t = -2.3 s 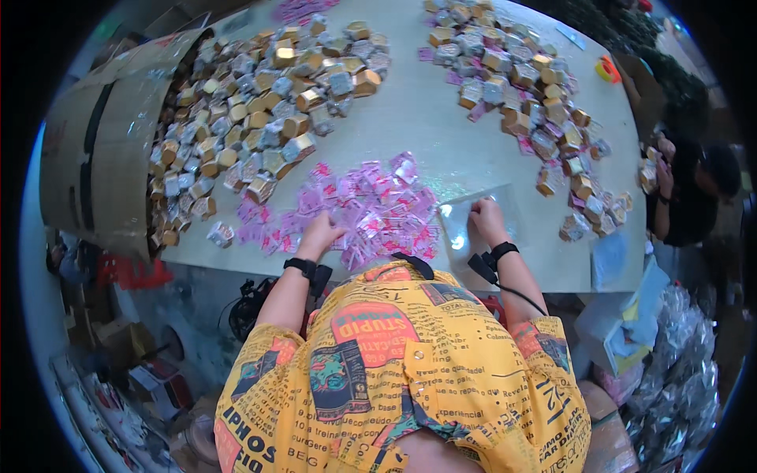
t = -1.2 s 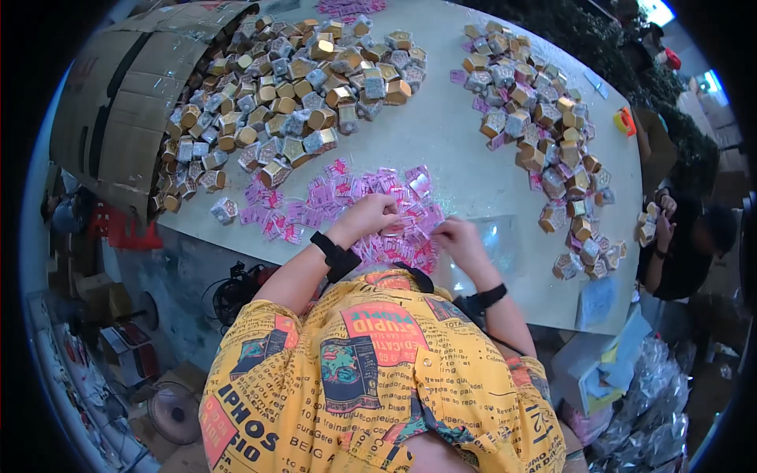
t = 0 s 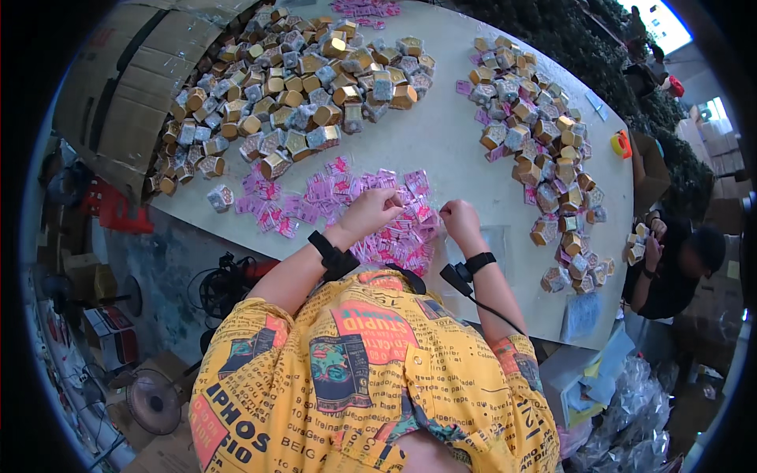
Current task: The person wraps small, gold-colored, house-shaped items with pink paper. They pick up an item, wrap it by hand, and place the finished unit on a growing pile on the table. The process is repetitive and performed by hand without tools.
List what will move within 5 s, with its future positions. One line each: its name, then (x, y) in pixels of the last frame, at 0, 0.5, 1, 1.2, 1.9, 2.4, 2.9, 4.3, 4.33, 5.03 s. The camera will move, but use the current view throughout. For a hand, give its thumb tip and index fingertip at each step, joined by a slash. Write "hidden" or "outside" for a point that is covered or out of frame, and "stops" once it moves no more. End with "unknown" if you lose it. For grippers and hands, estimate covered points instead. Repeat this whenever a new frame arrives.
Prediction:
gold house-shaped ornament: (382, 85) (382, 85) (382, 85) (382, 85) (382, 85) (382, 85) (382, 85) (409, 122) (410, 122) (419, 118)
pink paper tag: (402, 201) (413, 220) (419, 217) (419, 205) (426, 207) (422, 203) (421, 177) hidden hidden hidden
left hand: (401, 210)/(398, 206) (404, 229)/(403, 222) (413, 219)/(408, 215) (410, 209)/(404, 208) (416, 216)/(420, 210) (416, 204)/(413, 202) (416, 185)/(415, 188) (401, 109)/(407, 113) (402, 110)/(409, 113) (427, 118)/(402, 106)
right hand: (445, 212)/(442, 212) (427, 223)/(429, 229) (427, 215)/(425, 221) (431, 208)/(426, 205) (429, 210)/(426, 213) (425, 210)/(423, 210) (425, 192)/(426, 187) (432, 140)/(434, 138) (433, 140)/(435, 139) (440, 147)/(444, 148)

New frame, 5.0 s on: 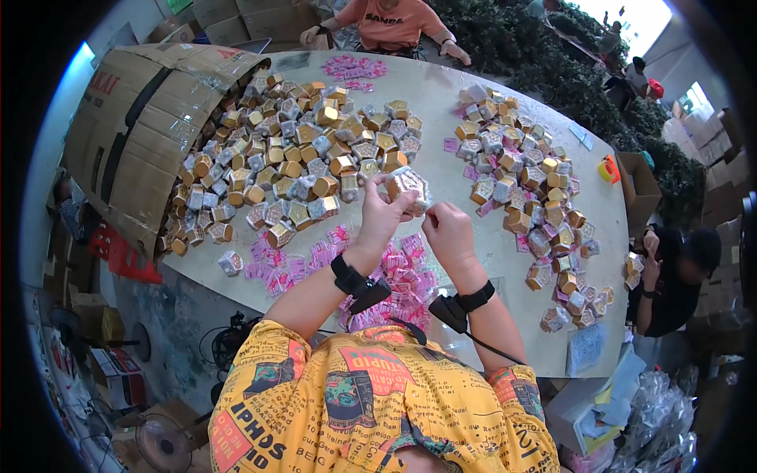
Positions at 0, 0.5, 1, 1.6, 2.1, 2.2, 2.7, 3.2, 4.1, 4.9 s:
gold house-shaped ornament: (408, 190) (419, 211) (526, 188) hidden hidden hidden hidden hidden hidden hidden
pink paper tag: hidden (430, 246) (518, 207) hidden hidden hidden hidden hidden hidden hidden
pink paper tag: hidden hidden hidden (389, 248) (384, 246) (383, 245) (395, 256) (392, 257) (435, 261) (425, 264)
left hand: (415, 190)/(392, 179) (413, 203)/(406, 199) (406, 227)/(402, 216) (385, 252)/(386, 248) (385, 252)/(380, 250) (385, 251)/(381, 249) (404, 253)/(400, 251) (396, 254)/(397, 254) (435, 256)/(437, 256) (420, 266)/(418, 266)
right hand: (429, 216)/(433, 216) (433, 230)/(432, 233) (517, 216)/(525, 215) (455, 307)/(454, 307) (448, 301)/(448, 300) (446, 301)/(446, 301) (447, 299)/(448, 297) (443, 276)/(447, 273) (447, 257)/(444, 257) (430, 267)/(429, 264)

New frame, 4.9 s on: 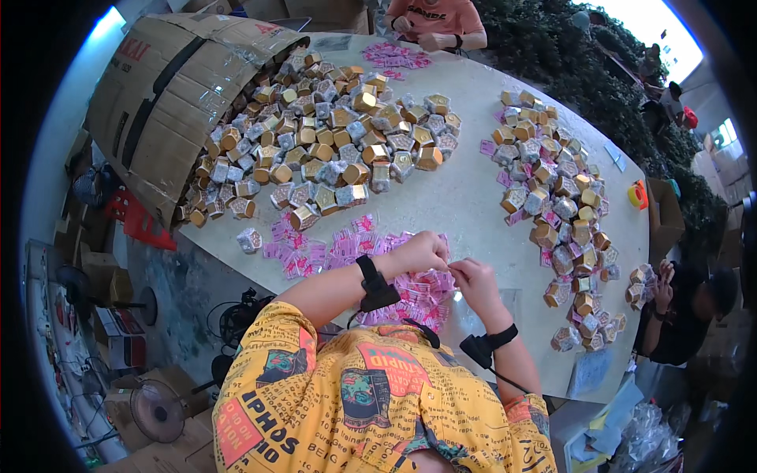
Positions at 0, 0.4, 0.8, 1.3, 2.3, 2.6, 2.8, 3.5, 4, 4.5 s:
gold house-shaped ornament: (380, 176) (380, 176) (385, 182) (431, 210) (439, 215) (441, 216) (439, 215) (448, 239) (588, 253) hidden
pink paper tag: (448, 267) (448, 263) hidden hidden hidden hidden hidden (451, 268) (581, 238) hidden
left hand: (443, 269)/(441, 269) (411, 202)/(405, 193) (392, 179)/(384, 168) (415, 198)/(418, 201) (425, 207)/(424, 201) (427, 209)/(426, 200) (425, 210)/(426, 199) (435, 227)/(439, 225) (439, 268)/(441, 259) (436, 282)/(442, 270)
right hand: (453, 272)/(453, 268) (452, 266)/(453, 262) (462, 259)/(463, 255) (454, 228)/(456, 224) (461, 241)/(464, 240) (464, 241)/(463, 239) (460, 243)/(458, 244) (460, 260)/(461, 264) (570, 262)/(574, 260) (484, 321)/(482, 321)

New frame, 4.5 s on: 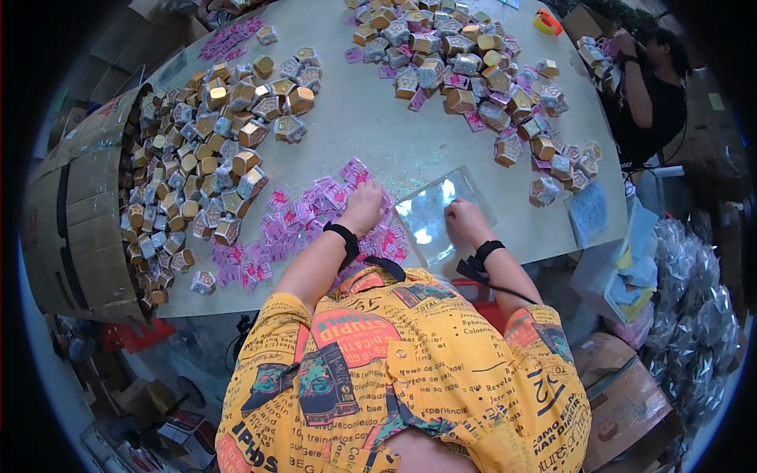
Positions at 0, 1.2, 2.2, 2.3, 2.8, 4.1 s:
pink paper tag: (376, 189) (364, 183) (375, 197) (374, 197) (375, 196) (366, 175)
left hand: (378, 207)/(377, 192) (370, 181)/(372, 174) (379, 195)/(378, 184) (378, 196)/(378, 188) (367, 195)/(367, 189) (362, 185)/(359, 182)
right hand: (450, 216)/(448, 216) (451, 201)/(450, 199) (396, 191)/(392, 195) (396, 192)/(391, 195) (390, 190)/(384, 188) (373, 185)/(371, 181)

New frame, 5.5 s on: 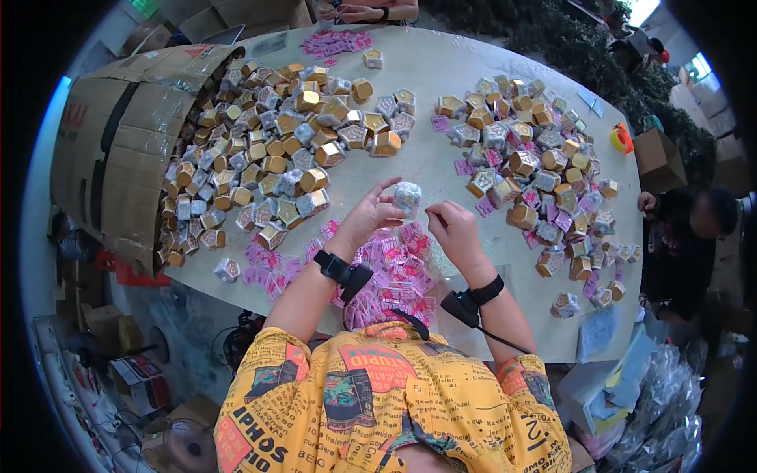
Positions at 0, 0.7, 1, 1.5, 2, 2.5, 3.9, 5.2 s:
gold house-shaped ornament: (406, 199) (409, 216) (409, 217) (410, 222) (411, 225) (410, 227) (416, 245) (417, 242)
left hand: (402, 212)/(399, 179) (410, 234)/(406, 188) (410, 234)/(406, 191) (412, 238)/(409, 194) (412, 238)/(411, 196) (409, 237)/(407, 199) (412, 248)/(419, 222) (414, 251)/(420, 215)
right hand: (431, 217)/(431, 213) (433, 230)/(438, 229) (434, 232)/(440, 230) (435, 235)/(443, 234) (437, 235)/(444, 237) (440, 237)/(443, 237) (448, 250)/(447, 245) (449, 245)/(448, 247)

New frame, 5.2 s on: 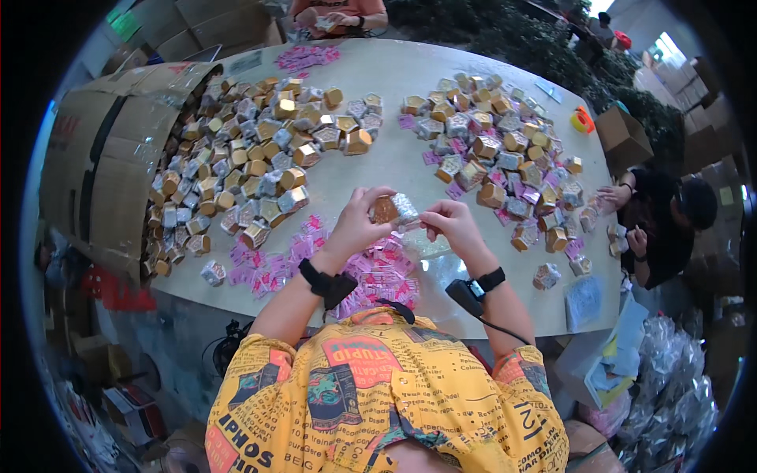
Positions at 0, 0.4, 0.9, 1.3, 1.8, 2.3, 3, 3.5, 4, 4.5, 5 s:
pink paper tag: hidden hidden hidden hidden (392, 244) (377, 234) (377, 232) (378, 230) (373, 233) (375, 233) (384, 230)
left hand: (392, 225)/(395, 192) (396, 239)/(399, 210) (398, 277)/(418, 256) (397, 263)/(409, 253) (388, 260)/(393, 252) (376, 245)/(377, 226) (378, 239)/(379, 221) (381, 240)/(379, 221) (378, 242)/(374, 220) (376, 243)/(373, 219) (391, 241)/(387, 220)
right hand: (424, 217)/(424, 220) (419, 229)/(422, 233) (478, 240)/(478, 236) (427, 283)/(424, 279) (432, 274)/(430, 273) (442, 279)/(443, 274) (431, 274)/(429, 271) (451, 271)/(448, 271) (456, 272)/(454, 270) (456, 270)/(452, 267) (454, 261)/(455, 261)

